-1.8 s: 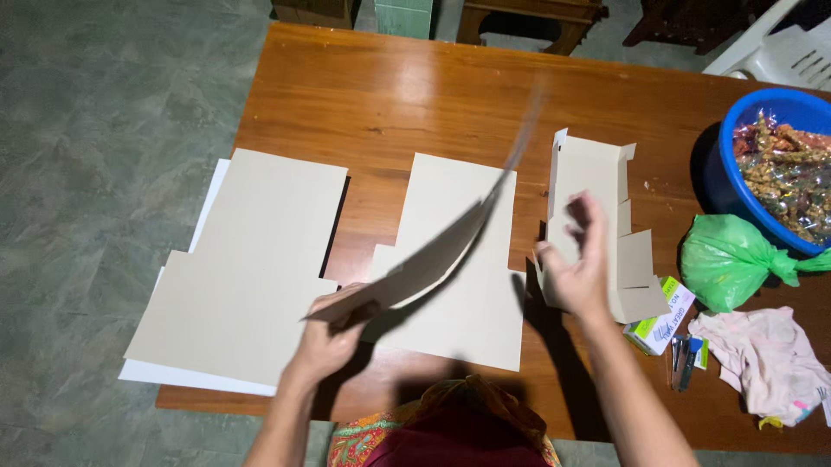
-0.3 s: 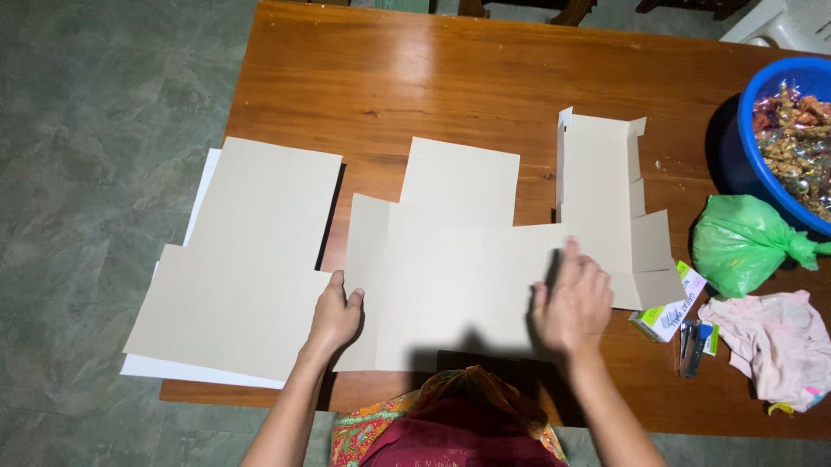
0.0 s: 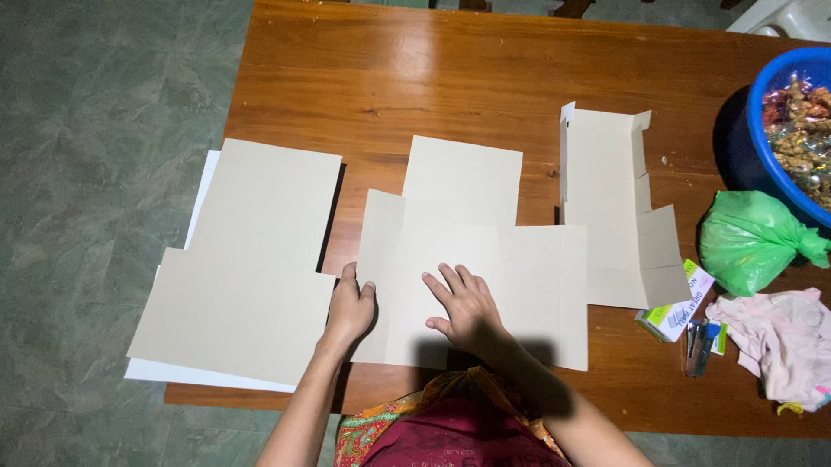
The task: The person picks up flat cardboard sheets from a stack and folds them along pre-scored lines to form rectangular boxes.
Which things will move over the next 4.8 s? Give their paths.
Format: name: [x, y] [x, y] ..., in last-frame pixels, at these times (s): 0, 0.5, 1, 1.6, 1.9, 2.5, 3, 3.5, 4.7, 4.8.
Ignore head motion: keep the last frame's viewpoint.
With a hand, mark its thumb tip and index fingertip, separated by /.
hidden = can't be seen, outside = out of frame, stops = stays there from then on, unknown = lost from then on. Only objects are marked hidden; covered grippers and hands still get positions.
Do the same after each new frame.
white and tan cardboard box blank: [470, 285] [481, 279] [480, 274] [484, 274] [489, 278] [476, 286] [416, 276] [449, 273] [453, 267] [448, 274]
left hand: [369, 284]/[359, 266] [407, 287]/[403, 263] [429, 287]/[421, 260] [436, 188]/[427, 169] [444, 219]/[435, 200] [421, 302]/[392, 264] [349, 280]/[358, 277] [461, 314]/[428, 269] [438, 306]/[414, 280] [435, 305]/[398, 276]
right hand: [428, 324]/[428, 274] [431, 319]/[423, 271] [440, 305]/[441, 276] [430, 305]/[436, 266] [430, 310]/[438, 268] [476, 284]/[475, 258] [434, 313]/[427, 281] [486, 274]/[481, 255] [473, 284]/[499, 248] [478, 280]/[490, 255]

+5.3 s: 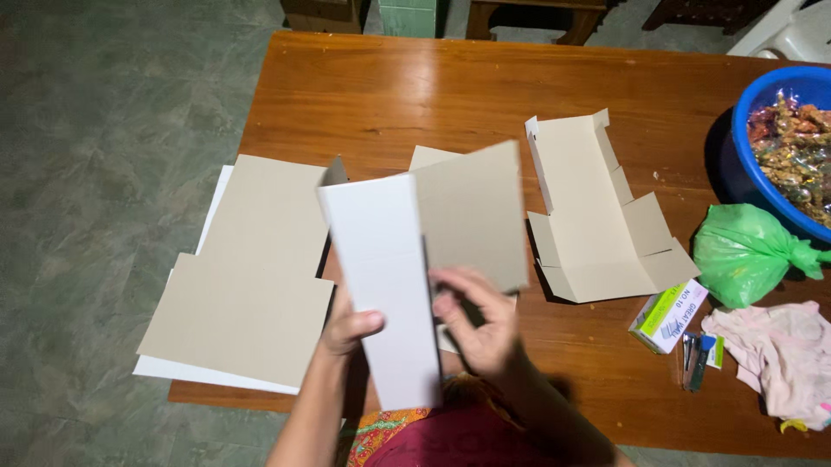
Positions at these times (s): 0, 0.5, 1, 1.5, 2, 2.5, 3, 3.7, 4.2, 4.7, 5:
white and tan cardboard box blank: [415, 253] [415, 261] [474, 309] [453, 224] [458, 214] [498, 254] [439, 210] [428, 213] [433, 240] stops
left hand: [379, 317]/[375, 240] [368, 353]/[380, 285] [441, 327]/[422, 225] [374, 214]/[404, 208] [432, 258]/[456, 273] [369, 251]/[337, 208] [390, 266]/[398, 250] [406, 298]/[410, 259] [406, 333]/[406, 332] [464, 341]/[444, 293] [466, 334]/[454, 288]
right hand: [438, 301]/[436, 270] [495, 284]/[488, 254] [462, 289]/[445, 276] [473, 280]/[452, 262] [448, 275]/[438, 284] [499, 305]/[493, 288] [480, 269]/[483, 246] [462, 280]/[463, 276] [462, 326]/[467, 327] [467, 319]/[470, 301] [465, 330]/[475, 306]

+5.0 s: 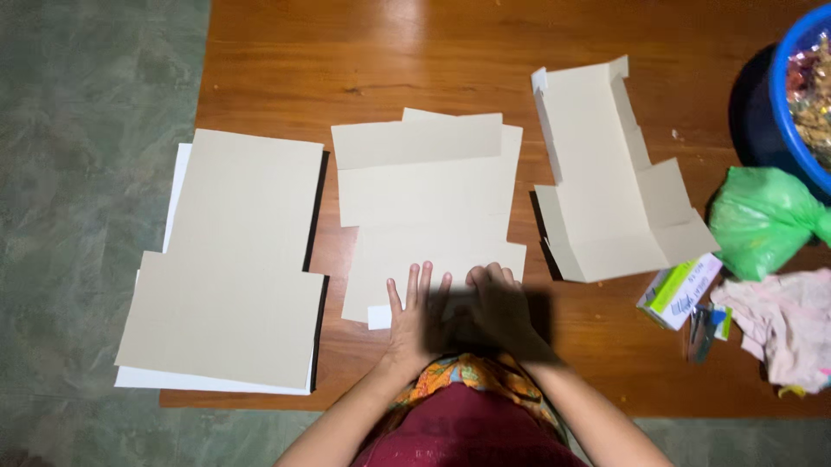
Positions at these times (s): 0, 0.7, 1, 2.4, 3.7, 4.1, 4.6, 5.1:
white and tan cardboard box blank: [423, 218] [582, 270] [500, 429] [451, 417] [484, 409] [461, 395] [459, 311] [496, 330]
left hand: [463, 317]/[448, 269] [393, 359]/[372, 352] [382, 389]/[396, 334] [385, 358]/[369, 341] [365, 345]/[361, 353] [450, 355]/[446, 317] [378, 335]/[375, 330] [465, 345]/[432, 256]
right hand: [461, 311]/[471, 286] [561, 333]/[569, 312] [529, 378]/[501, 335] [497, 355]/[507, 297] [499, 368]/[513, 352] [492, 352]/[464, 336] [546, 243]/[491, 223] [521, 300]/[512, 274]

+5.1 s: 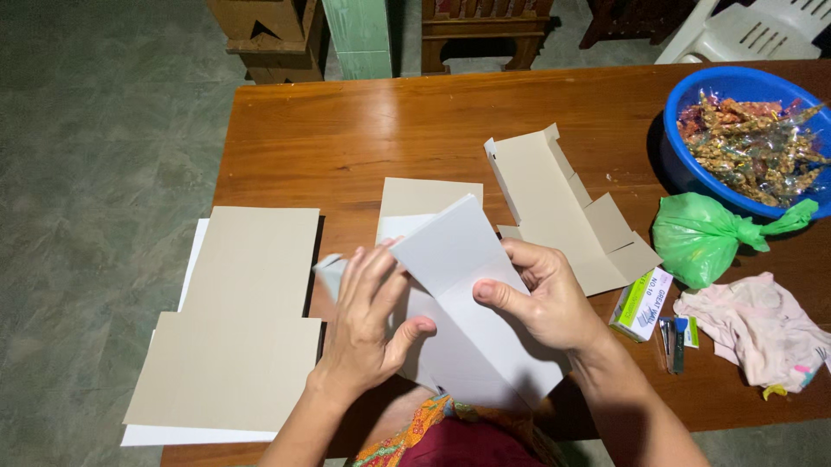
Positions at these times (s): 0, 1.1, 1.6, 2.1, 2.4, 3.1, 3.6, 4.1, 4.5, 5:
white and tan cardboard box blank: [461, 311] [471, 319] [463, 362] [396, 280] [422, 266] [450, 382] [443, 392] [435, 415] [435, 407] [436, 399]
left hand: [438, 322]/[406, 256] [425, 317]/[415, 297] [453, 323]/[451, 288] [250, 257]/[266, 253] [313, 277]/[257, 241] [396, 376]/[397, 361] [396, 388]/[407, 360] [408, 384]/[402, 374] [398, 387]/[395, 369] [391, 384]/[394, 362]
right hand: [478, 288]/[471, 272] [489, 292]/[483, 294] [465, 322]/[470, 326] [528, 303]/[557, 253] [525, 295]/[516, 281] [470, 389]/[459, 326] [448, 404]/[434, 322] [467, 388]/[474, 392] [443, 380]/[478, 371] [435, 377]/[442, 345]

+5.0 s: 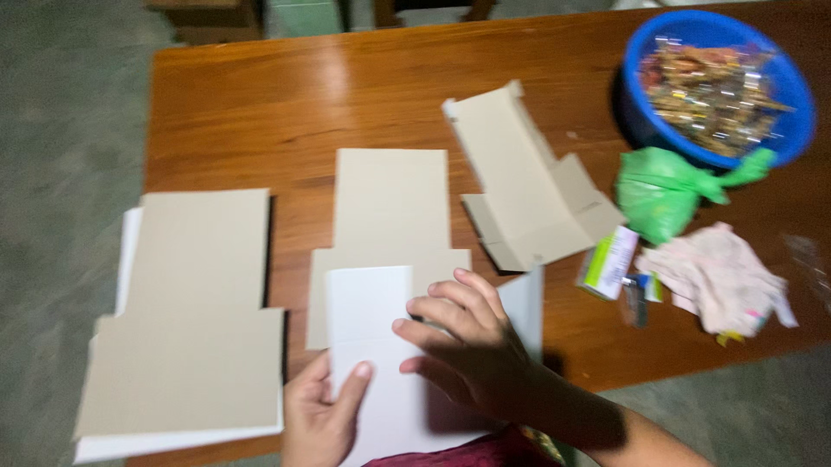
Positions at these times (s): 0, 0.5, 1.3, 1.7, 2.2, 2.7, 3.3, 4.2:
white and tan cardboard box blank: [409, 383] [412, 398] [408, 386] [420, 373] [424, 372] [428, 379] [449, 361] [463, 369]
left hand: [362, 370]/[364, 346] [381, 385]/[386, 364] [268, 334]/[281, 344] [412, 337]/[413, 302] [411, 309]/[417, 297] [415, 348]/[415, 349] [468, 306]/[471, 285] [469, 331]/[449, 344]
right hand: [404, 364]/[409, 330] [391, 372]/[384, 346] [483, 301]/[490, 299] [457, 317]/[481, 312] [465, 330]/[489, 329] [470, 335]/[501, 320] [502, 331]/[513, 317] [526, 342]/[509, 308]

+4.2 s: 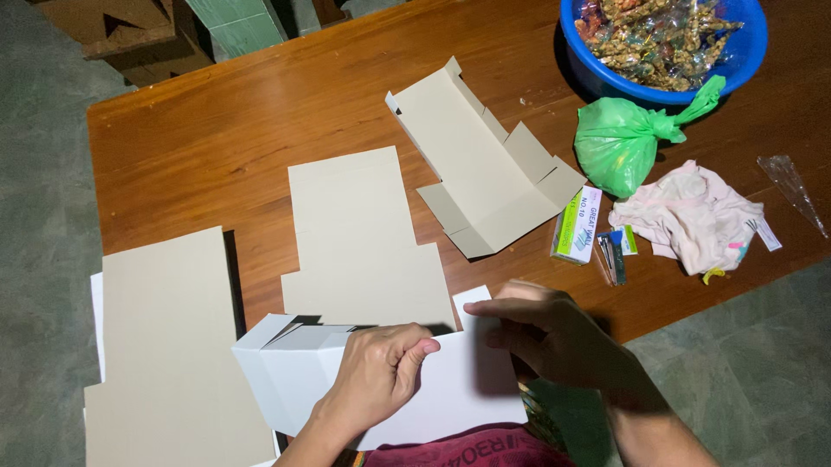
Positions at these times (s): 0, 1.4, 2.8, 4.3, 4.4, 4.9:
white and tan cardboard box blank: [422, 387] [487, 123] [471, 155] stops
flat die-cut cardboard sheet: [360, 246] [360, 246] [337, 284] [325, 284] [339, 277] [393, 215]
flat die-cut cardboard sheet: hidden hidden hidden [295, 309] [281, 305] [326, 282]
left hand: [435, 340]/[419, 356] [294, 332]/[280, 314] [347, 366]/[335, 333] [336, 363]/[336, 336] [328, 356]/[340, 358] [283, 344]/[269, 342]
right hand: [492, 340]/[468, 310] [537, 226]/[534, 211] [372, 381]/[348, 345] [369, 356]/[347, 342] [390, 325]/[367, 335] [436, 249]/[440, 255]

